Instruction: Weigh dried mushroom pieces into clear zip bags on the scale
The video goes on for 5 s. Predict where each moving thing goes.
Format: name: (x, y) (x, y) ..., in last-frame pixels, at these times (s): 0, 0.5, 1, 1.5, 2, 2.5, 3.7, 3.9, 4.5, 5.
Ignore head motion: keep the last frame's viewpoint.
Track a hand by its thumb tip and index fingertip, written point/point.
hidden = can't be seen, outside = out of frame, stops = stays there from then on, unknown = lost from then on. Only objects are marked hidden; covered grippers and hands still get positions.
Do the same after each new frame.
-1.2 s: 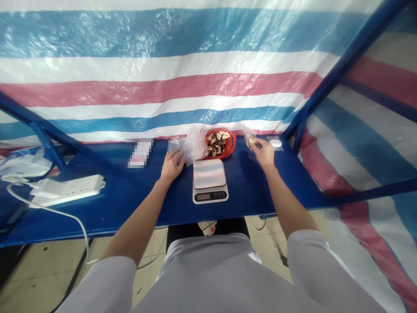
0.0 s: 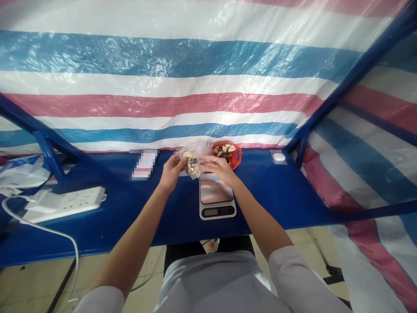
clear zip bag of dried mushroom pieces: (191, 163) (184, 171) (189, 173) stops
left hand: (189, 157)/(187, 155) (187, 168)/(187, 161) (190, 161)/(190, 164) (197, 157)/(195, 165) (196, 161)/(196, 164) (196, 164)/(194, 166) (199, 166)/(196, 168) (194, 167)/(192, 168) (199, 165)/(197, 168) (195, 161)/(191, 166)
right hand: (202, 167)/(200, 158) (190, 165)/(191, 164) (196, 164)/(194, 164) (197, 165)/(193, 163) (196, 164)/(200, 171) (201, 164)/(202, 169) (201, 167)/(201, 170) (205, 166)/(206, 171) (198, 167)/(201, 173) (204, 164)/(207, 171)

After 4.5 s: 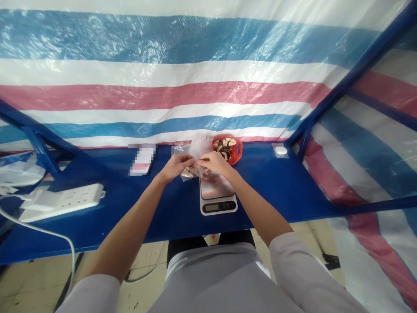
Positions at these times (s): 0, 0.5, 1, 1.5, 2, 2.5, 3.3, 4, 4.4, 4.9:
clear zip bag of dried mushroom pieces: (190, 169) (191, 168) (191, 169) (191, 166) (196, 160) (203, 144) (215, 138) (215, 140) (217, 141) (214, 138)
left hand: (198, 160)/(196, 163) (194, 156)/(190, 161) (195, 159)/(192, 160) (192, 162)/(192, 152) (193, 170)/(196, 161) (202, 151)/(196, 150) (210, 140)/(208, 135) (216, 137)/(211, 121) (219, 133)/(214, 131) (213, 123)/(211, 126)
right hand: (197, 162)/(200, 168) (204, 159)/(206, 166) (203, 159)/(206, 165) (202, 157)/(202, 160) (203, 146)/(201, 147) (221, 135)/(219, 133) (225, 142)/(224, 145) (226, 140)/(223, 141) stops

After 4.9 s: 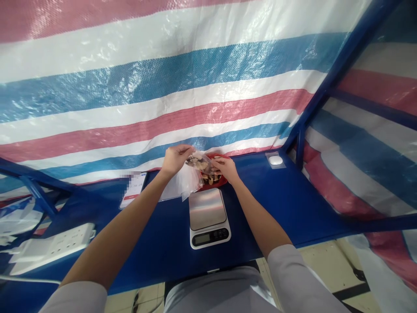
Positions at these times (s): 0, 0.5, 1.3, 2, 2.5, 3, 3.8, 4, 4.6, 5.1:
left hand: (194, 149)/(194, 151) (195, 157)/(192, 156) (192, 147)/(193, 150) (189, 150)/(191, 154) (191, 150)/(191, 155) (195, 153)/(194, 155) (200, 151)/(199, 154) (197, 149)/(196, 153) (193, 156)/(191, 159) (189, 154)/(189, 160)

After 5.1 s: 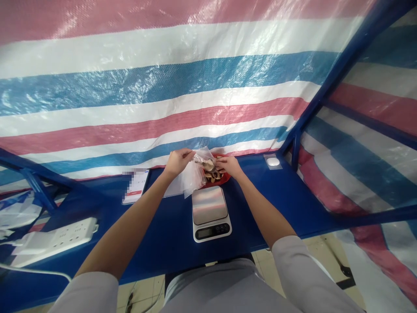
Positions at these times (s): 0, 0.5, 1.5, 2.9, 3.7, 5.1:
left hand: (195, 153)/(193, 158) (199, 151)/(197, 156) (199, 150)/(199, 152) (199, 149)/(200, 153) (198, 144)/(198, 150) (196, 149)/(195, 154)

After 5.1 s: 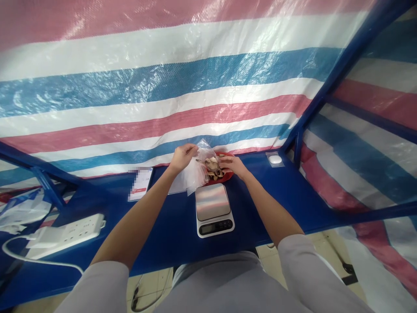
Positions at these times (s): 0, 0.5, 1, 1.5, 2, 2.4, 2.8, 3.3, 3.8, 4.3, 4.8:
left hand: (199, 147)/(198, 152) (195, 148)/(195, 153) (200, 146)/(199, 151) (200, 153)/(197, 158) (205, 152)/(202, 157) (200, 151)/(199, 156) (202, 149)/(200, 152) (205, 154)/(203, 156) (204, 153)/(202, 159) stops

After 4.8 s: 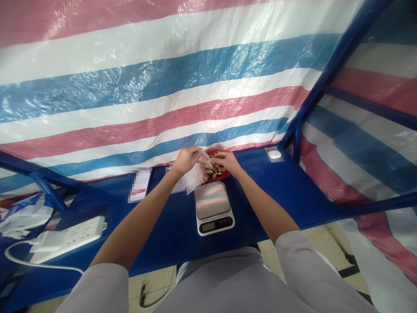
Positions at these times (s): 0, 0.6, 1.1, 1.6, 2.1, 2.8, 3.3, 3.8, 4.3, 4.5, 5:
left hand: (201, 153)/(201, 158) (206, 154)/(207, 157) (202, 152)/(200, 157) (203, 150)/(202, 156) (203, 152)/(203, 157) (204, 159)/(201, 163) (206, 161)/(206, 164) stops

